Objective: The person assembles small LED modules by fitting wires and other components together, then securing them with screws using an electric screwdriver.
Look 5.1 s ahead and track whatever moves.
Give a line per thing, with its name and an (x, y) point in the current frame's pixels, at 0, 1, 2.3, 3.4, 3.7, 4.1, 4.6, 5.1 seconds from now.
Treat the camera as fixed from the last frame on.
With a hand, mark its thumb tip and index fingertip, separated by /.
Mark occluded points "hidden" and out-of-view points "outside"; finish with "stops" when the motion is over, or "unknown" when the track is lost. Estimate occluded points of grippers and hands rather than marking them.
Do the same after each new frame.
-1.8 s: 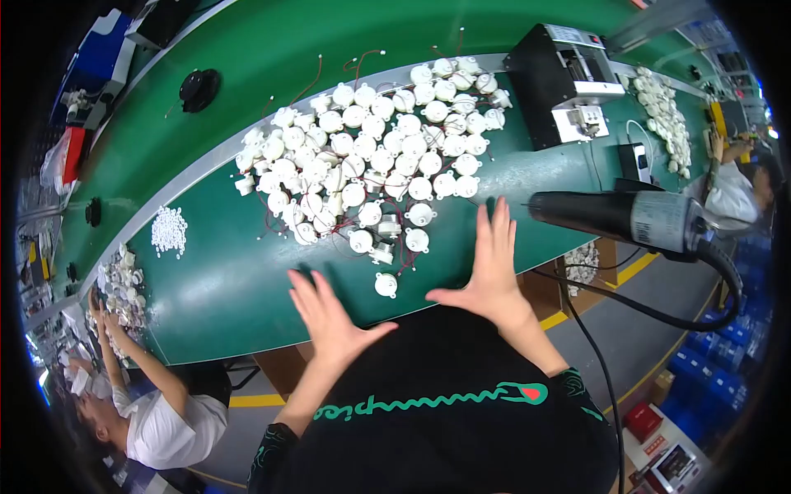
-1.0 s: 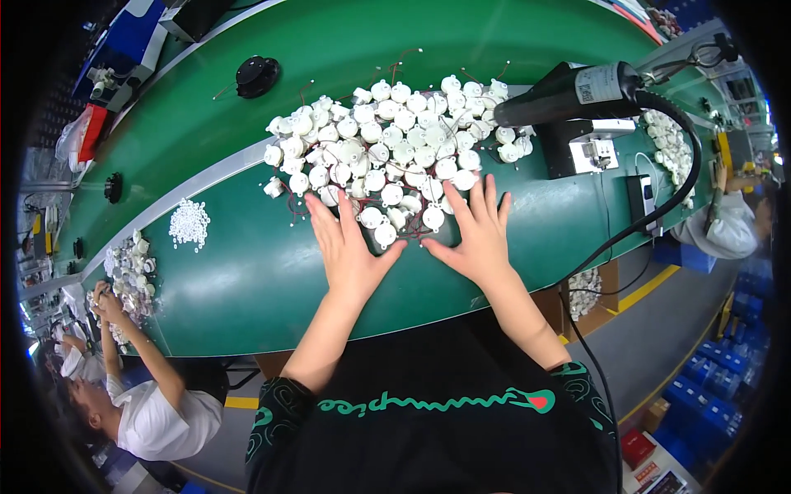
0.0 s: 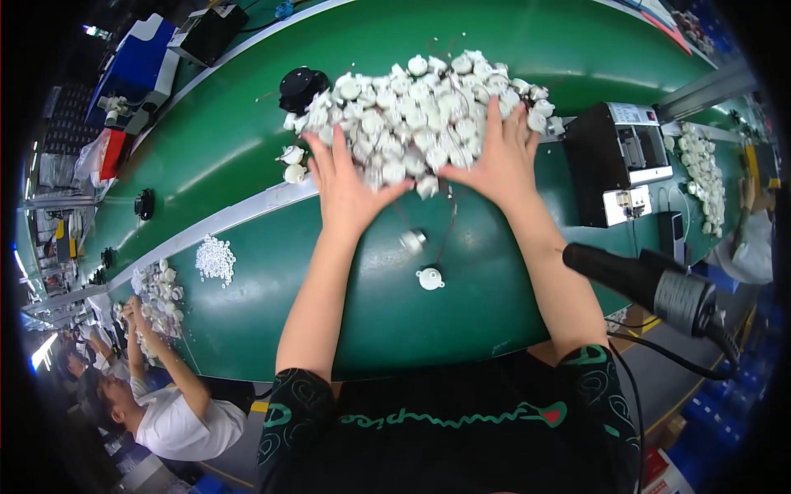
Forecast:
large pile of white wired modules: (414, 117) (434, 77) (464, 50) (505, 33) (588, 36) stops
medium pile of white wired modules: (159, 294) (159, 294) (159, 294) (159, 294) (159, 294) (159, 294) (159, 294) (179, 293)
left hand: (408, 187)/(331, 127) (425, 202)/(368, 152) (441, 128)/(368, 75) (247, 228)/(199, 260) (227, 207)/(188, 239) (226, 256)/(194, 275) (171, 295)/(159, 327) (165, 291)/(158, 302)
right hand: (443, 170)/(499, 98) (420, 193)/(477, 135) (538, 45)/(572, 54) (432, 80)/(443, 49) (408, 144)/(403, 110) (334, 228)/(324, 219) (143, 263)/(145, 246) (156, 293)/(157, 274)

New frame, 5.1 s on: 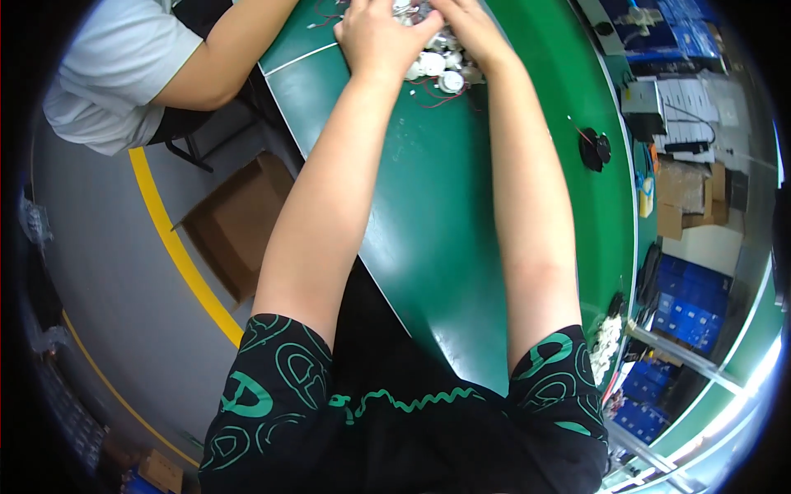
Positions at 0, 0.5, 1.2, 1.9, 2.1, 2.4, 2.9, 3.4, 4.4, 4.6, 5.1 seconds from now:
medium pile of white wired modules: (433, 49) (413, 86) (432, 206) (537, 332) (541, 352) (536, 345) (535, 349) (546, 378) (561, 398) (562, 393) (564, 391)
left hand: (434, 18)/outside (414, 61)/(382, 36) (427, 191)/(397, 164) (523, 357)/(543, 327) (510, 386)/(540, 364) (389, 222)/(365, 168) (464, 357)/(533, 317) (497, 365)/(558, 346) (559, 363)/(571, 344) (550, 365)/(569, 348) (466, 186)/(481, 143)
right hand: outside (400, 45)/(422, 24) (421, 162)/(438, 122) (548, 336)/(554, 309) (551, 344)/(560, 324) (553, 349)/(574, 338) (551, 295)/(557, 284) (562, 324)/(569, 316) (506, 379)/(517, 376) (514, 391)/(516, 387) (484, 260)/(489, 254)

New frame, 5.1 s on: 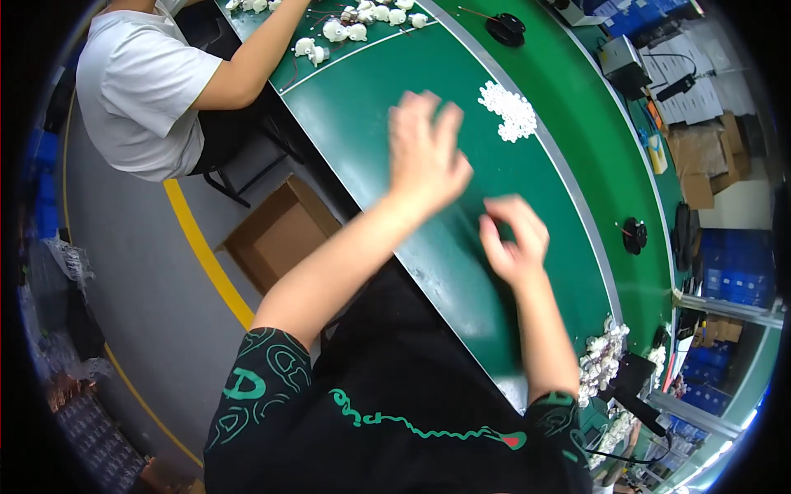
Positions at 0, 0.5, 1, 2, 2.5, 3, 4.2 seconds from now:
small pile of white wired modules: (361, 22) (361, 22) (350, 24) (396, 100) (389, 108) (389, 161) (544, 321)
left hand: (458, 156)/(456, 111) (376, 61)/(326, 36) (369, 30)/(325, 19) (362, 61)/(340, 38) (370, 43)/(359, 35) (388, 88)/(391, 79) (573, 275)/(571, 271)
right hand: (486, 216)/(488, 207) outside (336, 16)/(343, 9) (403, 28)/(420, 7) (363, 70)/(362, 58) (381, 143)/(392, 119) (512, 353)/(565, 322)

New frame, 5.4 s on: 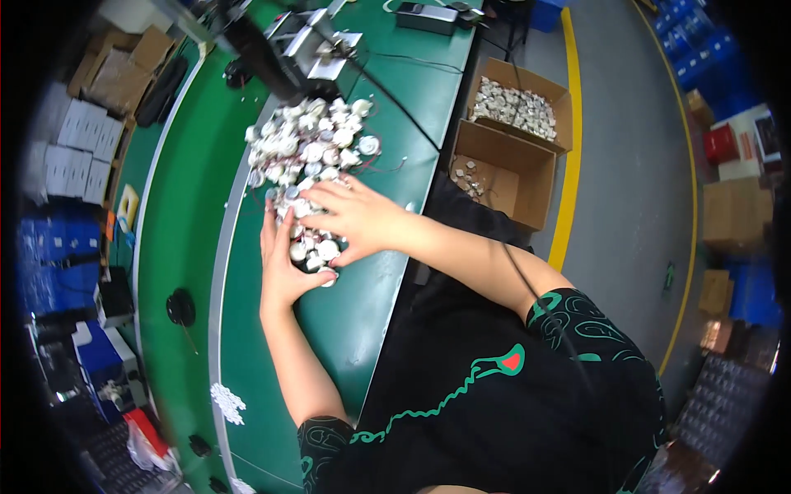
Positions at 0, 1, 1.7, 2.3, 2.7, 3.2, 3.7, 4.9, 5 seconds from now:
small pile of white wired modules: (307, 222) (307, 227) (321, 206) (305, 211) (304, 223) stops
black electric screwdriver: (260, 56) (260, 56) (260, 56) (260, 56) (260, 56) (260, 56) (325, 38) (405, 43) (406, 89)
round white module with red wire: hidden hidden hidden hidden (320, 260) (339, 269) (363, 280) (351, 277) (350, 274)
left hand: (338, 277)/(291, 206) (342, 262)/(279, 246) (354, 232)/(307, 205) (362, 249)/(343, 252) (355, 263)/(339, 252) (366, 259)/(353, 240) (387, 270)/(382, 255) (384, 271)/(367, 249) (383, 266)/(365, 247)
right hand: (339, 259)/(306, 222) (337, 266)/(311, 234) (349, 229)/(331, 193) (353, 217)/(336, 197) (352, 208)/(336, 190) (317, 130)/(321, 66) (286, 29)/(287, 17) (378, 38)/(382, 31) (380, 82)/(379, 72)

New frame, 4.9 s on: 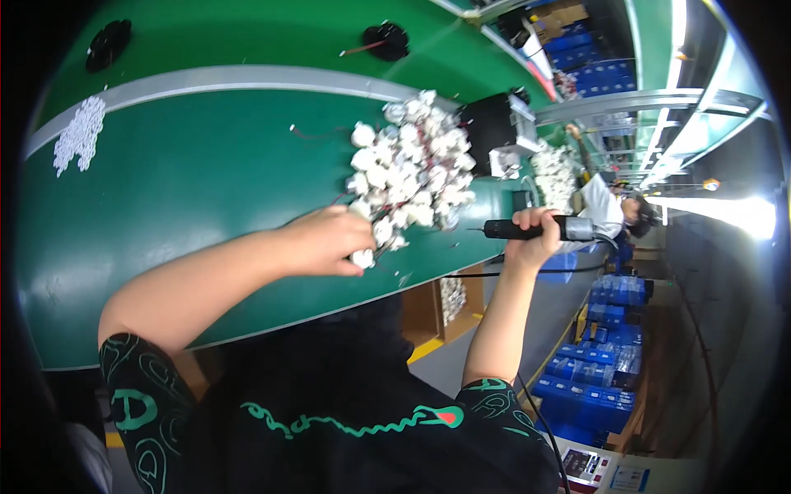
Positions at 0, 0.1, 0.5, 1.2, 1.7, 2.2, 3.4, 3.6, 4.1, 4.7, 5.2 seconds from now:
black electric screwdriver: (540, 228) (529, 250) (475, 275) (450, 254) (500, 265) (492, 261) (552, 187) (548, 167) (564, 173) (555, 188) (516, 236)
round white module with red wire: (362, 257) (364, 255) (365, 257) (366, 256) (365, 257) (283, 169) (298, 190) stops
round white module with red wire: hidden hidden hidden hidden hidden (326, 190) (348, 211) (342, 214) (341, 215) (339, 215) (352, 221)
left hand: (355, 275)/(369, 252) (357, 272)/(371, 249) (359, 274)/(370, 250) (360, 274)/(369, 251) (355, 274)/(366, 251) (277, 179)/(272, 162) (343, 225)/(349, 202) (340, 226)/(345, 207) (338, 230)/(340, 209) (334, 226)/(339, 207) (351, 235)/(350, 212)
right hand: (544, 213)/(548, 214) (538, 238)/(540, 233) (491, 269)/(499, 248) (461, 245)/(471, 227) (501, 257)/(510, 234) (466, 247)/(485, 237) (549, 164)/(552, 169) (546, 147)/(554, 150) (563, 156)/(560, 157) (549, 170)/(554, 170) (488, 223)/(501, 211)

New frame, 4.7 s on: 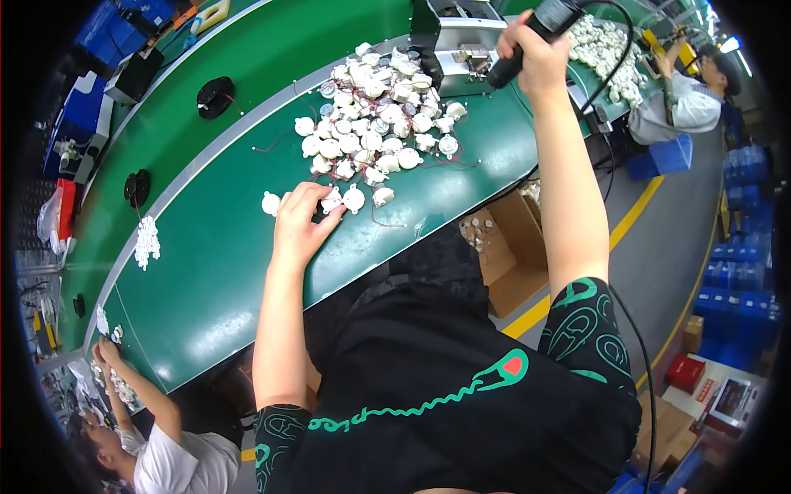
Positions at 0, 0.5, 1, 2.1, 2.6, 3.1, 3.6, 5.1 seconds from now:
black electric screwdriver: (531, 41) (406, 127) (341, 147) (518, 139) (540, 164) (572, 114) (571, 111) (531, 48)
round white module with red wire: (331, 200) (342, 199) (344, 202) (322, 207) (291, 193) (290, 200) stops
round white module with red wire: (353, 199) (353, 199) (353, 199) (353, 199) (353, 199) (357, 203) (361, 229) (378, 228)
left hand: (339, 210)/(329, 193) (355, 211)/(340, 192) (359, 211)/(344, 194) (334, 218)/(321, 209) (321, 230)/(314, 208) (355, 246)/(356, 225) (366, 273)/(354, 253) (394, 250)/(379, 227)
right hand: (512, 26)/(519, 23) (370, 139)/(376, 115) (314, 154)/(316, 133) (493, 134)/(504, 111) (509, 164)/(523, 143) (547, 124)/(552, 106) (566, 125)/(574, 104) (515, 33)/(525, 28)

